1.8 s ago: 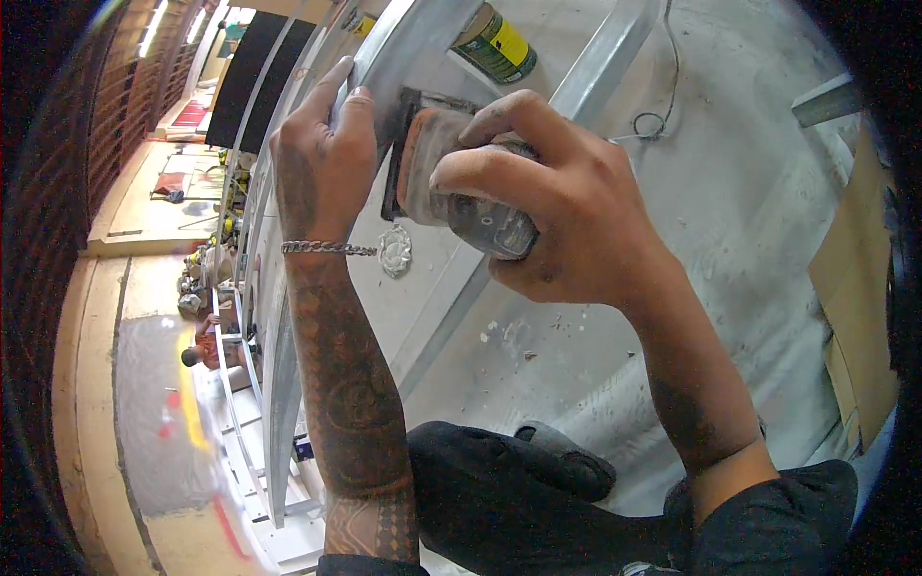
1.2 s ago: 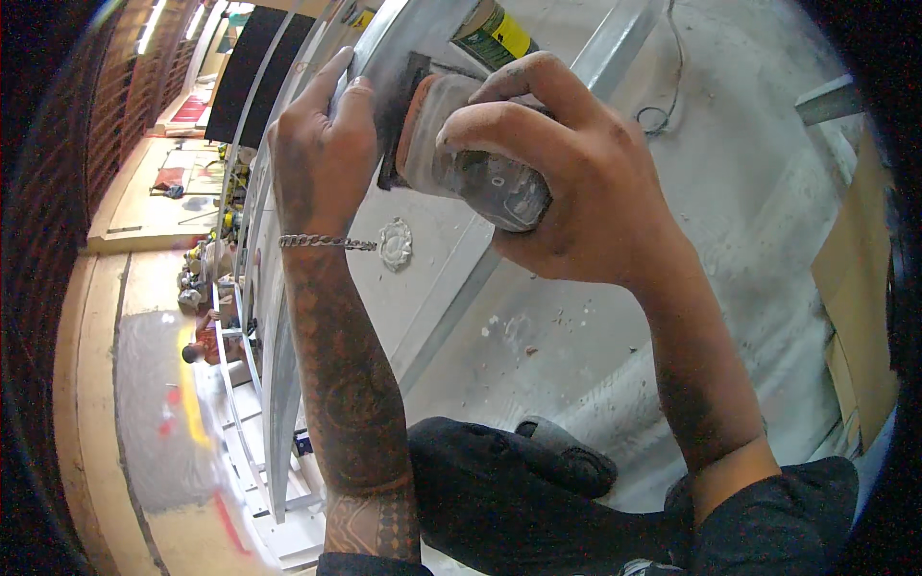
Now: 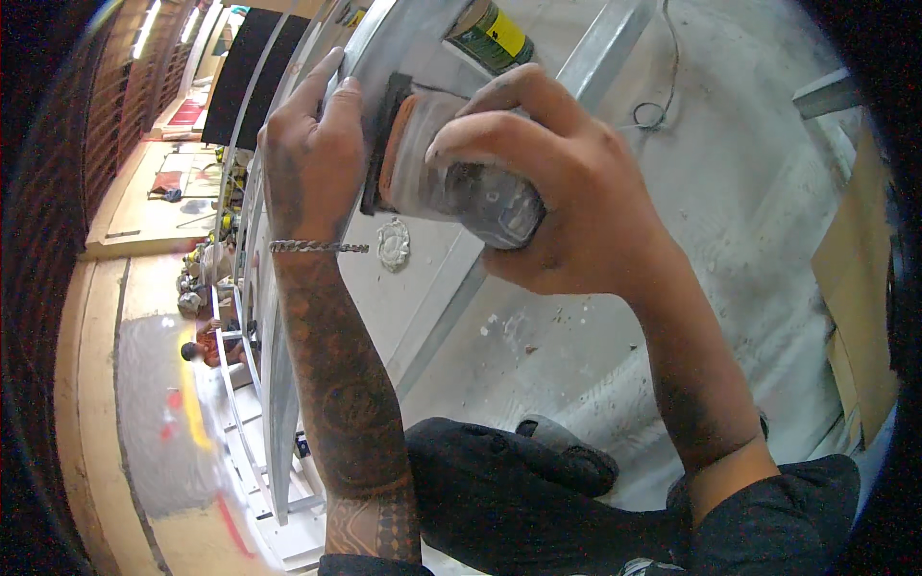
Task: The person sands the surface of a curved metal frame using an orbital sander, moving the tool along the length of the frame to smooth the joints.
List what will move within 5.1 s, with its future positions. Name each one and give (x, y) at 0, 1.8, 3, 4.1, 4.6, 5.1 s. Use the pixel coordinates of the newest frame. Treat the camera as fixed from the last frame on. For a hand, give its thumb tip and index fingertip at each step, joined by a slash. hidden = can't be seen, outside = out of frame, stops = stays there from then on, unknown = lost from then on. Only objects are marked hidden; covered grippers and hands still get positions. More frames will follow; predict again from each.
gray and orange orbital sander: (445, 161) (446, 136) (446, 139) (468, 106) (489, 150) (471, 153)
left hand: (346, 75)/(335, 55) (346, 75)/(336, 58) (339, 77)/(331, 58) (344, 71)/(338, 53) (405, 79)/(335, 51) (392, 71)/(330, 55)
right hand: (501, 221)/(448, 155) (507, 193)/(453, 115) (506, 201)/(459, 112) (513, 165)/(476, 73) (518, 215)/(507, 144) (496, 211)/(472, 153)

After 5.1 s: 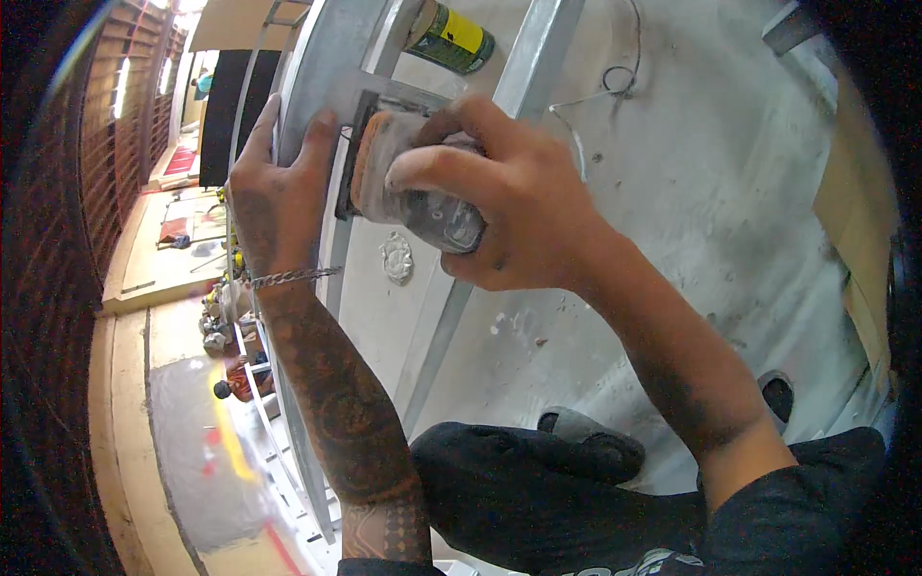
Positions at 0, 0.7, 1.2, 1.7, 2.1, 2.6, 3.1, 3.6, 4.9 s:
gray and orange orbital sander: (408, 173) (390, 197) (387, 167) (382, 154) (387, 136) (419, 149) (454, 110) (502, 84) (481, 78)
left hand: (329, 107)/(275, 102) (285, 117)/(276, 101) (286, 116)/(278, 100) (290, 116)/(282, 102) (289, 114)/(282, 99) (331, 105)/(284, 99) (328, 97)/(277, 96) (323, 114)/(282, 97) (314, 98)/(285, 86)
right hand: (450, 221)/(402, 175) (436, 239)/(375, 210) (432, 212)/(375, 169) (443, 200)/(374, 144) (438, 182)/(376, 105) (481, 195)/(435, 122) (485, 151)/(492, 54) (508, 77)/(553, 49) (494, 64)/(557, 28)

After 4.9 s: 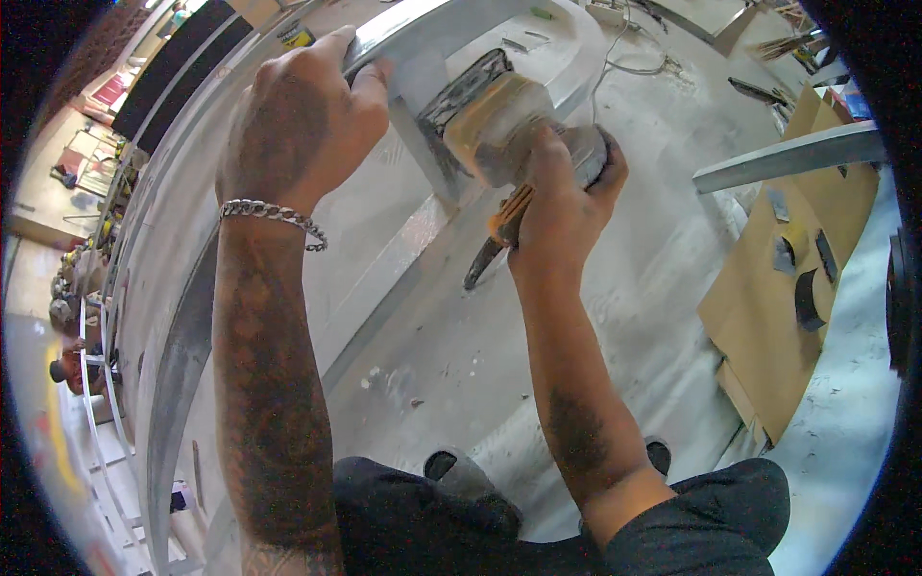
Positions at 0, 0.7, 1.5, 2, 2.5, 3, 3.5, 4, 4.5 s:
gray and orange orbital sander: (511, 134) (514, 123) (511, 132) (514, 129) (514, 129) (508, 132) (528, 121) stops
left hand: (377, 60)/(346, 32) (373, 42)/(344, 14) (353, 76)/(326, 44) (368, 69)/(336, 37) (376, 61)/(342, 31) (374, 59)/(332, 37) stops
right hand: (542, 129)/(585, 127) (544, 128)/(585, 129) (525, 133)/(573, 133) (548, 126)/(588, 129) (542, 133)/(586, 132) (532, 136)/(583, 135) (555, 117)/(589, 121) (562, 111)/(592, 122) (556, 122)/(595, 128)

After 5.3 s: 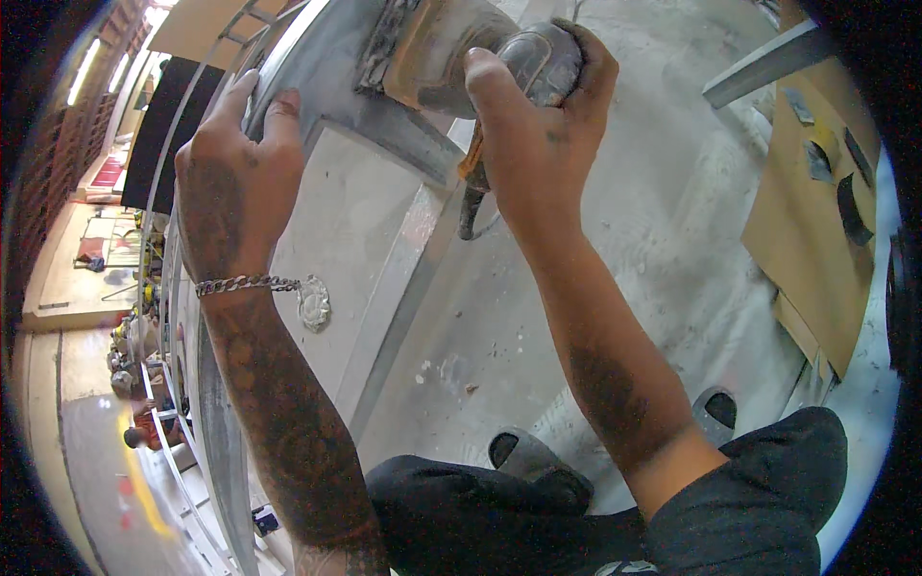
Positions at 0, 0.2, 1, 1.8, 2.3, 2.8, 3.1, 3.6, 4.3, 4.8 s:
gray and orange orbital sander: (464, 58) (453, 80) (428, 53) (433, 62) (465, 135) (459, 142) (456, 138) (435, 126) (432, 124) (412, 114)
left hand: (287, 90)/(247, 79) (288, 93)/(248, 85) (245, 62)/(253, 99) (246, 65)/(250, 89) (347, 115)/(261, 81) (336, 121)/(238, 83) (328, 109)/(243, 82) (287, 90)/(240, 82) (290, 102)/(243, 82) (257, 117)/(236, 89)
right hand: (478, 57)/(546, 29) (465, 82)/(538, 45) (445, 50)/(521, 8) (499, 65)/(545, 12) (485, 135)/(533, 117) (466, 156)/(528, 117) (449, 159)/(521, 109) (431, 162)/(503, 91) (434, 172)/(501, 89) (447, 179)/(463, 72)

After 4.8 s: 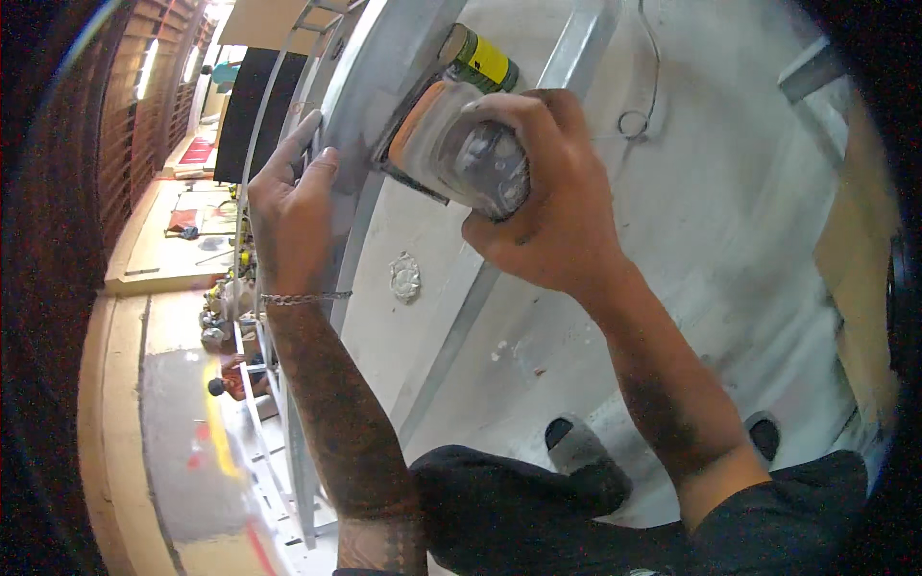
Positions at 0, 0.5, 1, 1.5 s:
gray and orange orbital sander: (454, 144) (418, 167) (423, 161) (426, 146)
left hand: (325, 145)/(305, 116) (338, 138)/(320, 110) (340, 133)/(322, 105) (344, 128)/(325, 102)
right hand: (492, 197)/(493, 102) (482, 218)/(430, 147) (482, 205)/(446, 123) (479, 193)/(453, 107)

